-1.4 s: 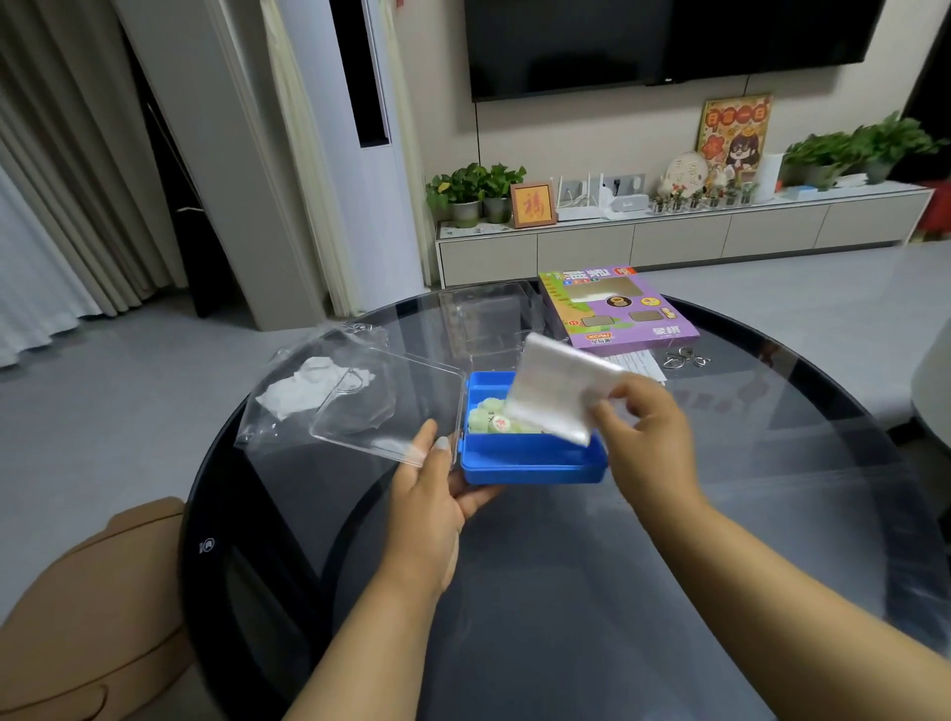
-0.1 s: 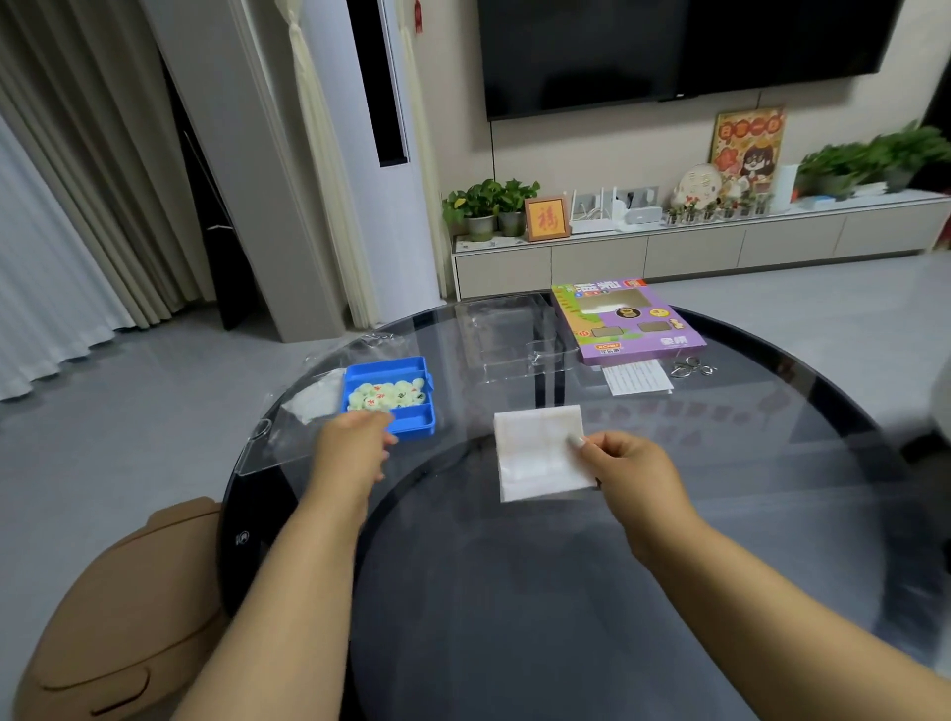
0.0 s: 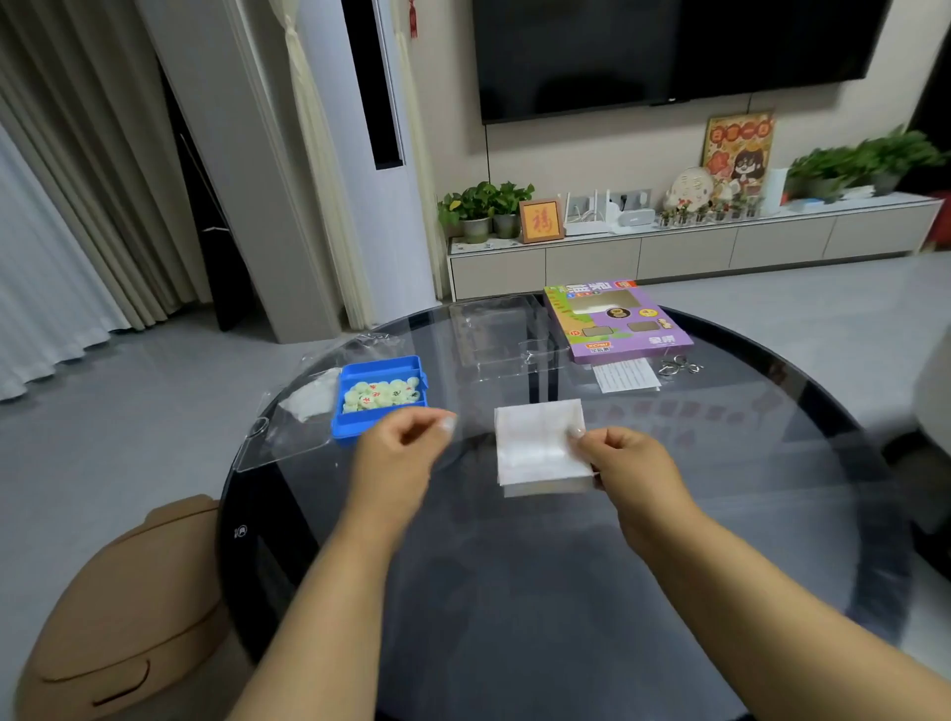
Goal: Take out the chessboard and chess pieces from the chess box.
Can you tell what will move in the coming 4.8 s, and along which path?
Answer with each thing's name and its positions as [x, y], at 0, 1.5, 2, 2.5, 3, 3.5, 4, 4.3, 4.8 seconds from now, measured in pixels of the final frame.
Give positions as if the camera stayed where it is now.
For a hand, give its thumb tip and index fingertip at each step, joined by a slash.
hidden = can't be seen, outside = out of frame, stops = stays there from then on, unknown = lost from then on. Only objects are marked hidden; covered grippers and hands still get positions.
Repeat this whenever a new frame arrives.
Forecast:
white plastic chessboard sheet with red grid: [542, 446] [573, 500] [546, 497] [548, 486] [562, 517] [547, 490] [552, 456] [546, 477] [490, 517]
left hand: [451, 420]/[455, 419] [546, 481]/[539, 493] [501, 492]/[498, 489] [500, 465]/[474, 462] [539, 488]/[509, 475] [465, 482]/[473, 452] [432, 511]/[431, 480] [426, 525]/[438, 505] [456, 532]/[444, 486]
right hand: [565, 428]/[576, 456] [548, 491]/[613, 498] [582, 453]/[619, 491] [577, 454]/[603, 466] [567, 453]/[532, 479] [628, 397]/[594, 443] [662, 407]/[652, 463] [650, 431]/[672, 477] [584, 443]/[595, 441]

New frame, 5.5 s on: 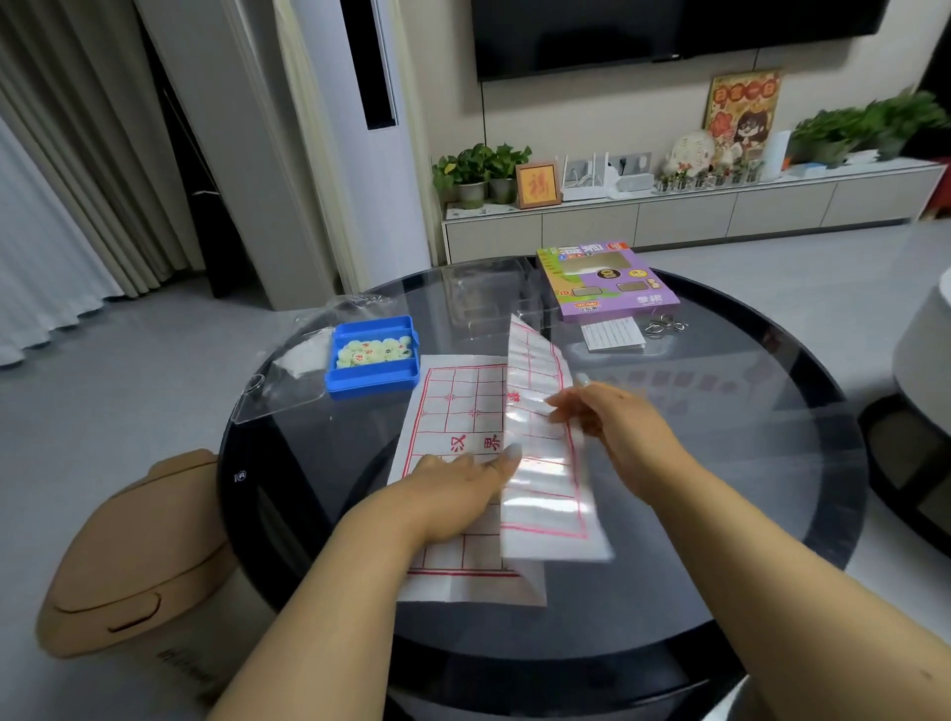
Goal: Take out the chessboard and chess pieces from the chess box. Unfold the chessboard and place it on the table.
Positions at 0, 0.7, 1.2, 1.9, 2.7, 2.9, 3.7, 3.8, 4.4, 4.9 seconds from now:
blue chess box with clear hinged lid: [371, 355] [371, 355] [371, 355] [371, 355] [328, 360] [306, 370] [280, 405] [281, 408] [291, 425] [298, 436]
white plastic chessboard sheet with red grid: [502, 461] [546, 468] [532, 479] [544, 463] stops
left hand: [521, 441]/[497, 441] [505, 507]/[490, 448] [482, 528]/[469, 469] [339, 405]/[338, 422] [280, 385]/[318, 396] [249, 384]/[305, 375] [234, 419]/[262, 390] [237, 424]/[268, 395] [249, 441]/[276, 413] [256, 462]/[247, 446]
right hand: [576, 390]/[550, 403] [560, 421]/[577, 395] [527, 474]/[532, 434] [421, 406]/[434, 378] [380, 398]/[369, 395] [361, 421]/[351, 413] [249, 395]/[269, 378] [251, 393]/[266, 382] [268, 407]/[281, 396] [265, 421]/[292, 418]

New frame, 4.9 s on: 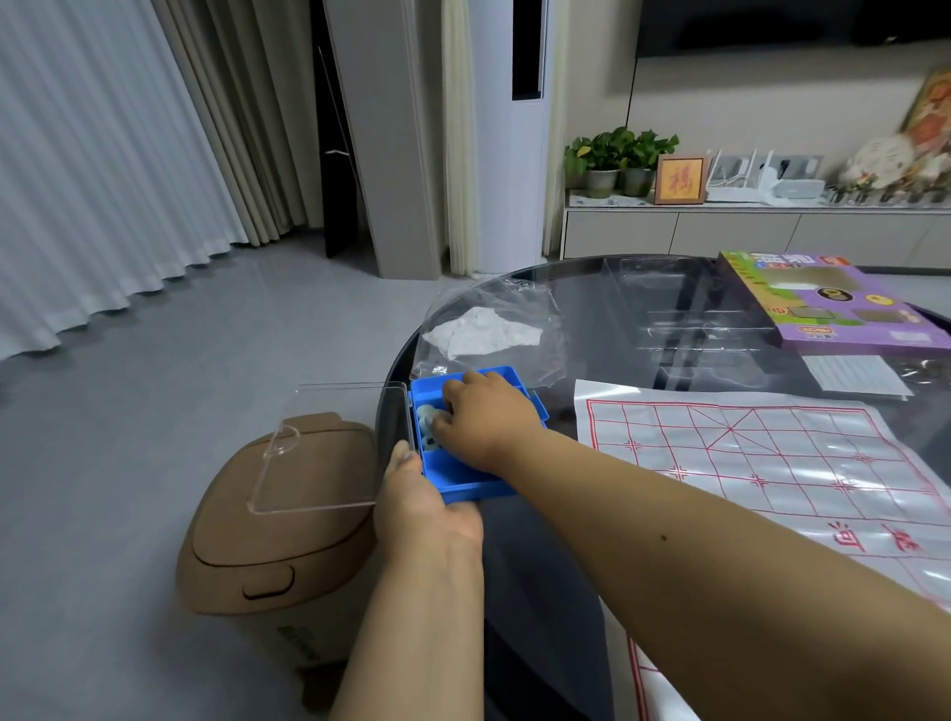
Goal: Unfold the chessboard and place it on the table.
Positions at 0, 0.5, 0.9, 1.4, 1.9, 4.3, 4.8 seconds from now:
blue chess box with clear hinged lid: [473, 433] [474, 433] [476, 433] [464, 425] [383, 410] [420, 385] [450, 391]
handful of pale round chess pieces: hidden [452, 424] [452, 423] [471, 367] [512, 428] hidden [511, 451]
left hand: [419, 451]/[406, 429] [420, 451]/[405, 430] [419, 450]/[403, 431] [409, 440]/[397, 421] [319, 436]/[320, 410] [380, 419]/[358, 398] [406, 421]/[381, 397]
right hand: [435, 406]/[457, 407] [442, 406]/[461, 428] [433, 402]/[457, 431] [433, 330]/[465, 368] [481, 402]/[498, 419] [426, 327]/[438, 326] [410, 369]/[422, 356]

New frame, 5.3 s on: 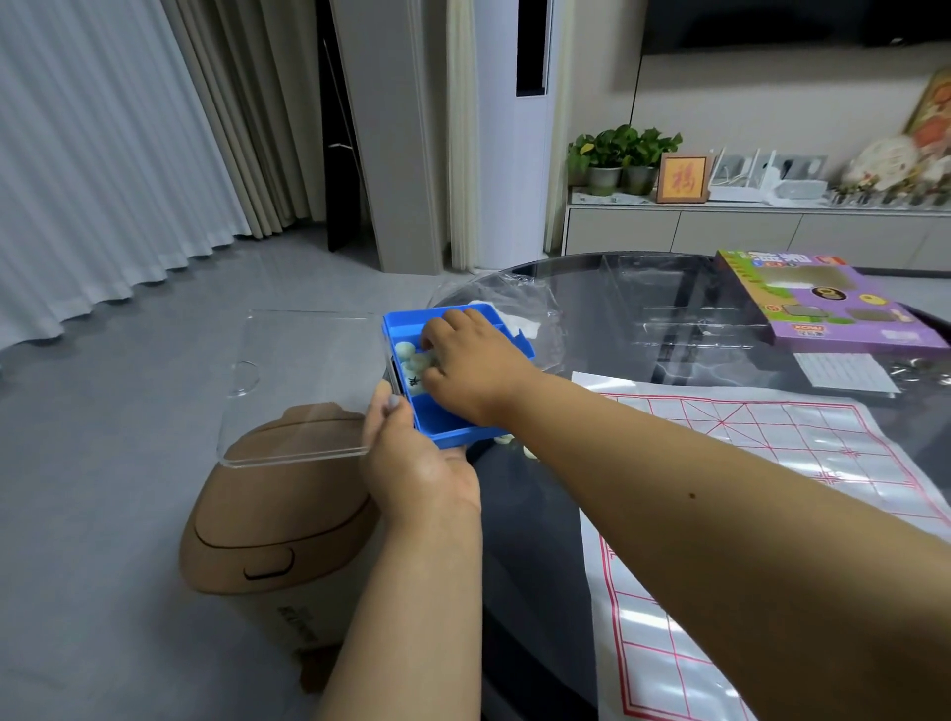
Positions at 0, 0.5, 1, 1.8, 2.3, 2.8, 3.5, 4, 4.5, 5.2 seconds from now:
blue chess box with clear hinged lid: [456, 375] [463, 376] [458, 380] [448, 379] [456, 382] [458, 378] [455, 377] [448, 373] [387, 398] [409, 436]
handful of pale round chess pieces: hidden hidden hidden hidden [429, 375] [432, 372] [429, 368] [440, 351] [548, 362] [521, 395]
left hand: [410, 404]/[388, 380] [419, 406]/[394, 380] [411, 407]/[397, 388] [400, 403]/[390, 381] [406, 404]/[392, 383] [409, 404]/[396, 376] [405, 402]/[394, 374] [405, 394]/[389, 368] [331, 418]/[321, 402] [339, 454]/[340, 433]
right hand: [427, 363]/[429, 345] [419, 363]/[416, 349] [422, 362]/[424, 357] [411, 369]/[412, 360] [415, 368]/[423, 375] [417, 364]/[446, 381] [412, 365]/[437, 375] [397, 335]/[445, 353] [513, 322]/[532, 364] [487, 366]/[516, 399]

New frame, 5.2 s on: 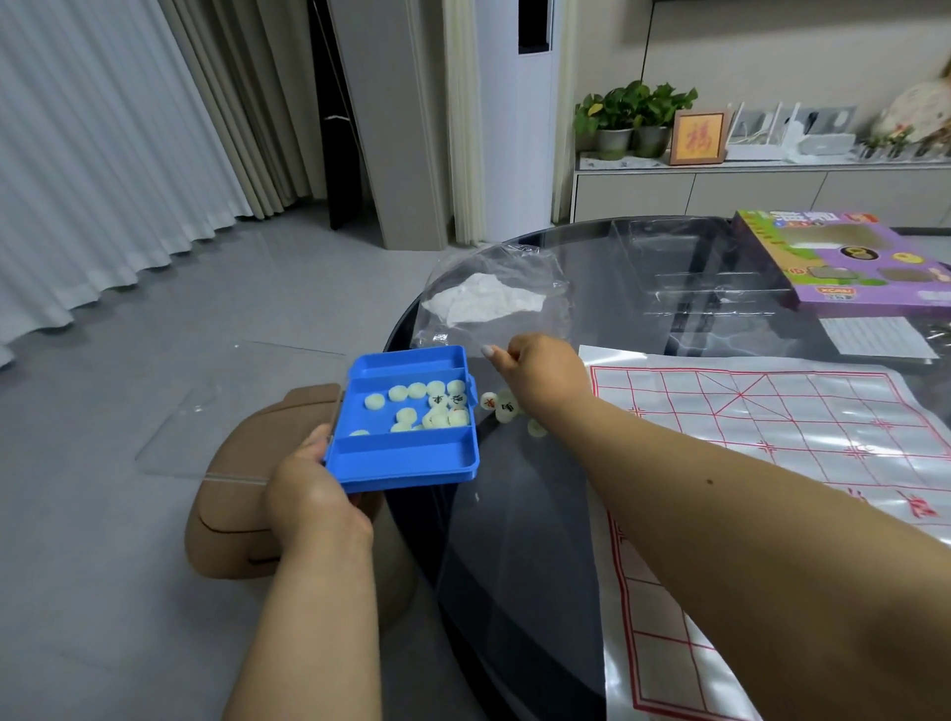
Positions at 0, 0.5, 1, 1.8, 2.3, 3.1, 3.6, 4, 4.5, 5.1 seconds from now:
blue chess box with clear hinged lid: [407, 418] [419, 420] [418, 422] [424, 419] [427, 413] [419, 424] stops
handful of pale round chess pieces: [523, 372] [513, 380] [531, 392] stops
left hand: [334, 438]/[335, 416] [342, 441]/[344, 416] [345, 443]/[348, 416] [350, 440]/[349, 416] [358, 429]/[375, 410] [345, 436]/[350, 432] [345, 440]/[348, 436] [345, 439]/[353, 434] [340, 439]/[347, 438] [327, 442]/[348, 442]
right hand: [489, 342]/[519, 376] [517, 306]/[497, 357] [563, 297]/[507, 330] [498, 357]/[487, 336] [376, 419]/[423, 418] [363, 414]/[387, 401] [369, 409]/[391, 408] [364, 409]/[394, 432] [359, 412]/[401, 438] [344, 427]/[403, 451]

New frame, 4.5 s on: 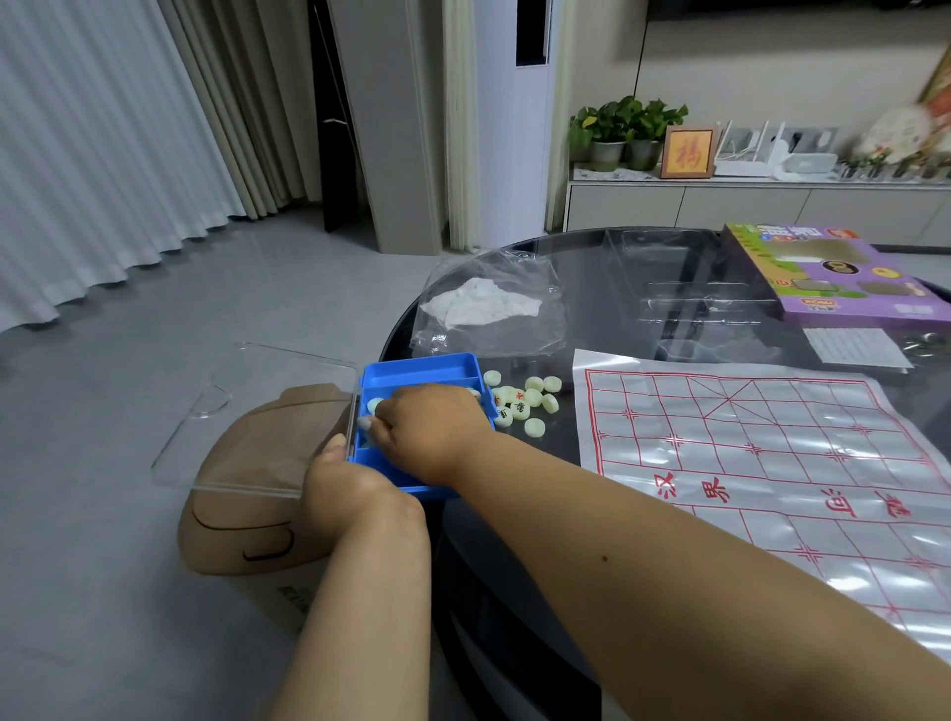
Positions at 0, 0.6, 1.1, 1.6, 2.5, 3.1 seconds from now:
blue chess box with clear hinged lid: [425, 424] [426, 424] [418, 425] [391, 434] [394, 431] [396, 424]
handful of pale round chess pieces: [397, 425] [403, 432] [439, 380] [494, 424] [505, 432] [511, 437]
left hand: [341, 436]/[349, 435] [328, 438]/[350, 438] [338, 432]/[342, 424] [308, 455]/[316, 434] [306, 450]/[317, 436] [325, 445]/[343, 435]
right hand: [360, 409]/[400, 436] [346, 423]/[403, 448] [380, 345]/[435, 381] [447, 383]/[481, 425] [460, 363]/[484, 380] [333, 432]/[399, 424]

